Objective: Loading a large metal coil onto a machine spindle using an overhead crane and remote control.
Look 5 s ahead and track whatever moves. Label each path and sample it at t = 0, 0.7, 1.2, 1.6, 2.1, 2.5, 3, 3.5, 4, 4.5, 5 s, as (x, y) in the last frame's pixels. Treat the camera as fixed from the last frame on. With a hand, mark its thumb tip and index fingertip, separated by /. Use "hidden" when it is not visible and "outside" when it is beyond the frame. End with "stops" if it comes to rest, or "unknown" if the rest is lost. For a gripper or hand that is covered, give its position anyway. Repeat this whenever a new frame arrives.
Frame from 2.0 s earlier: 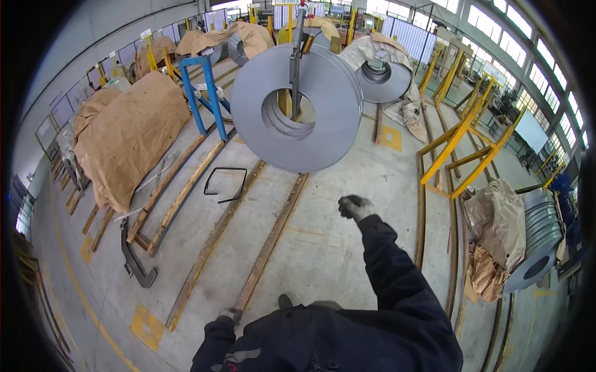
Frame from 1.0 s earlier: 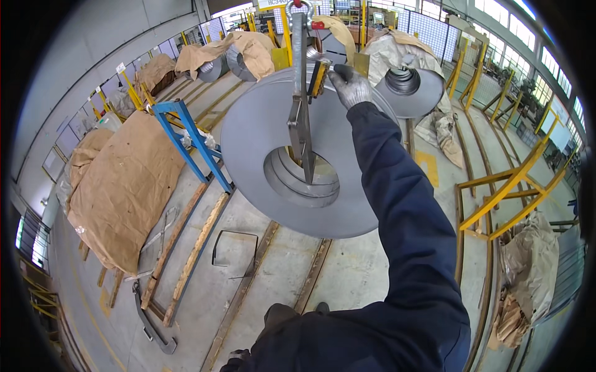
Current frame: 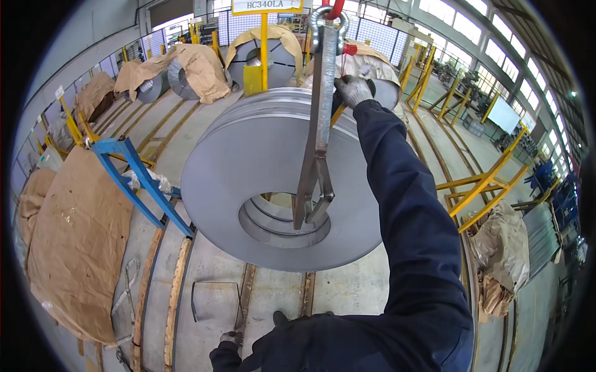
yellow crane remote control: (338, 111) (345, 195) (291, 278) (263, 315) (272, 320) (261, 337) (253, 337) (264, 336) (279, 325) (288, 308) (299, 318)
steel C-shaped crane hook: (314, 153) (314, 153) (314, 153) (314, 153) (337, 166) (328, 176) (334, 190) (324, 215) (306, 243) (311, 238) (313, 226)
left hand: (240, 332)/(242, 335) (297, 295)/(294, 293) (343, 282)/(336, 258) (307, 300)/(301, 294) (263, 316)/(262, 311) (239, 332)/(238, 326) (240, 320)/(241, 313) (247, 318)/(247, 312) (235, 321)/(235, 316) (232, 319)/(234, 317) (251, 312)/(250, 309)
right hand: (336, 80)/(341, 82) (409, 172)/(404, 176) (347, 279)/(338, 276) (348, 265)/(347, 274) (324, 208)/(325, 201) (314, 209)/(316, 212) (308, 254)/(312, 256) (313, 267)/(316, 270) (310, 262)/(313, 274) (316, 253)/(319, 270) (325, 245)/(326, 263)

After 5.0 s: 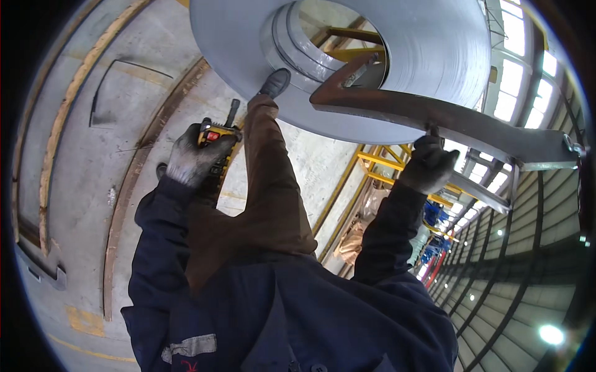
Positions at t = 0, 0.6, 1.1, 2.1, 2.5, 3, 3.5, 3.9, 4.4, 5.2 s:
yellow crane remote control: (216, 158) (244, 138) (250, 127) (243, 130) (238, 130) (239, 127) (236, 150) (222, 194) (198, 255) (266, 242)
steel C-shaped crane hook: (442, 116) (427, 126) (427, 124) (425, 129) (430, 133) (445, 142) (468, 112) (483, 137) (497, 219) (488, 211)
left hand: (223, 141)/(217, 133) (256, 123)/(249, 118) (260, 111)/(255, 105) (250, 114)/(245, 112) (248, 112)/(240, 113) (255, 106)/(242, 109) (258, 121)/(244, 117) (246, 162)/(224, 161) (231, 216)/(198, 201) (288, 211)/(263, 207)
right hand: (459, 156)/(432, 164) (489, 188)/(464, 198) (477, 177)/(461, 193) (469, 191)/(457, 210) (476, 192)/(465, 212) (517, 196)/(505, 205) (518, 157)/(504, 166) (489, 148)/(475, 157) (458, 197)/(444, 196) (452, 203)/(439, 201)

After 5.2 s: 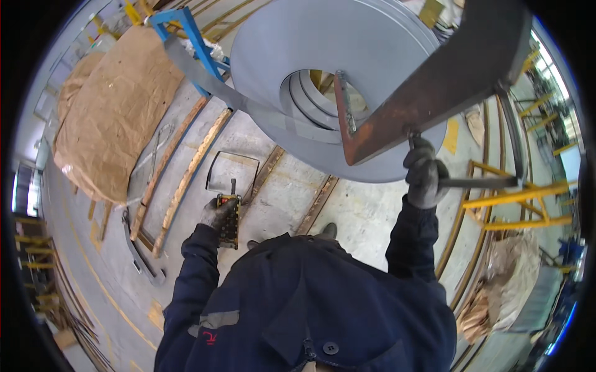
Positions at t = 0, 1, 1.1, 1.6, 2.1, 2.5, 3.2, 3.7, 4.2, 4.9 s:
yellow crane remote control: (228, 220) (234, 200) (229, 202) (221, 192) (213, 165) (258, 0) outside hidden hidden hidden
steel C-shaped crane hook: (419, 104) (391, 73) (389, 72) (387, 87) (414, 80) (420, 74) (424, 80) (392, 83) (361, 72) (364, 54)
loose steel strip end of the coil: (244, 104) (244, 104) (244, 104) (244, 104) (244, 104) (244, 104) (244, 104) (244, 104) (244, 104) (264, 127)
left hand: (236, 199)/(235, 202) (237, 184)/(237, 186) (233, 185)/(233, 189) (225, 176)/(227, 184) (212, 148)/(215, 151) outside outside outside (220, 136)/(217, 142) (236, 132)/(233, 137)
right hand: (433, 161)/(418, 172) (363, 116)/(356, 111) (366, 117)/(358, 110) (379, 119)/(368, 108) (384, 131)/(374, 120) (371, 136)/(364, 128) (370, 136)/(360, 128) (375, 138)/(362, 127) (343, 116)/(349, 114) (377, 126)/(373, 123)

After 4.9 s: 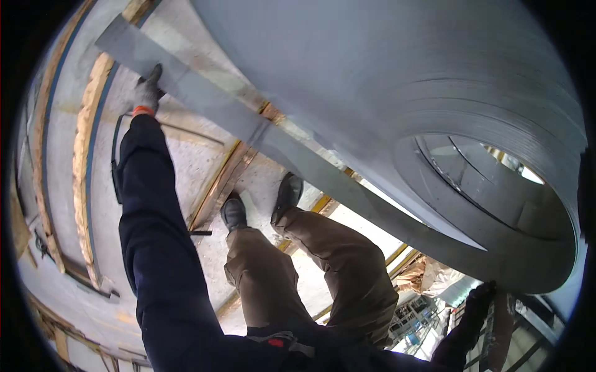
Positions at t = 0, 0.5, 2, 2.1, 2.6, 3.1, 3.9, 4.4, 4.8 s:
loose steel strip end of the coil: (298, 158) (312, 173) (134, 41) outside (260, 20) (289, 57) (394, 175) (408, 204) (383, 170)
left hand: (159, 65)/(152, 72) (110, 92)/(117, 63) unknown
right hand: (498, 290)/(498, 278) (498, 279)/(497, 266) (470, 223)/(461, 219) (470, 224)/(460, 219) (478, 221)/(467, 214) (479, 214)/(468, 211) (472, 244)/(468, 232) (479, 334)/(517, 308) (472, 282)/(494, 272)

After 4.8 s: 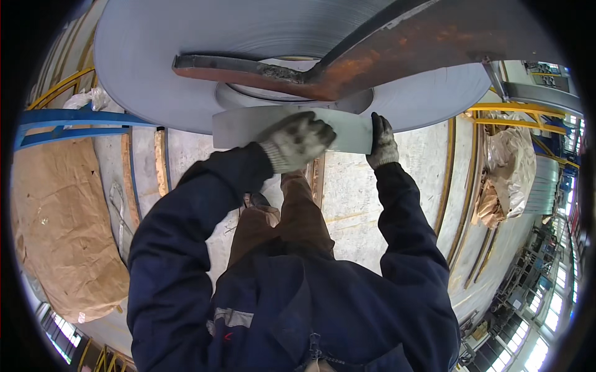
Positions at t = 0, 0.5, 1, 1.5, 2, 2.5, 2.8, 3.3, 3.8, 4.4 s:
loose steel strip end of the coil: (296, 127) (301, 107) (303, 111) (298, 113) (298, 103) (297, 95) (290, 90) (273, 81) (275, 81) (279, 76)
left hand: (295, 117)/(311, 110) (240, 114)/(243, 86) (249, 117)/(252, 88) (248, 117)/(256, 86) (246, 103)/(246, 87) (243, 96)/(239, 90) (240, 95)/(236, 85) (226, 127)/(222, 130) (231, 120)/(228, 124) (233, 111)/(229, 113)
right hand: (371, 137)/(376, 114) (363, 116)/(366, 96) (360, 121)/(364, 102) (356, 128)/(357, 119) (354, 121)/(355, 122) (360, 111)/(360, 113) (364, 105)/(367, 109) (369, 101)/(374, 110) (363, 107)/(371, 124) (363, 111)/(365, 119)

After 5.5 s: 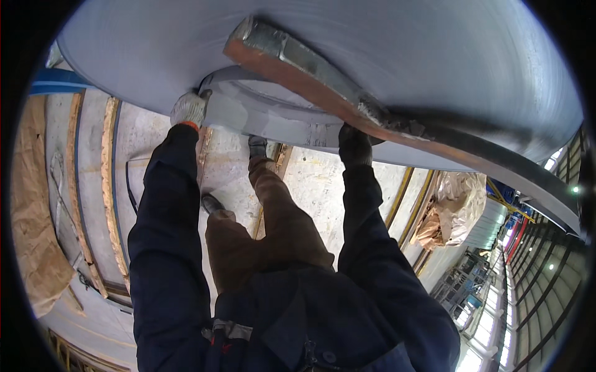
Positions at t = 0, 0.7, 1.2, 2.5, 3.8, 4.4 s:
loose steel strip end of the coil: (270, 116) (275, 121) (263, 117) (288, 141) stops
left hand: (209, 88)/(195, 99) (213, 91)/(205, 103) (211, 95)/(199, 102) (168, 217)/(163, 218) (257, 152)/(255, 137) (255, 173)/(248, 157)
right hand: (344, 132)/(349, 122) (356, 117)/(365, 106) (363, 91)/(371, 83) (370, 97)/(375, 86) (366, 95)/(366, 83) (366, 124)/(367, 113)

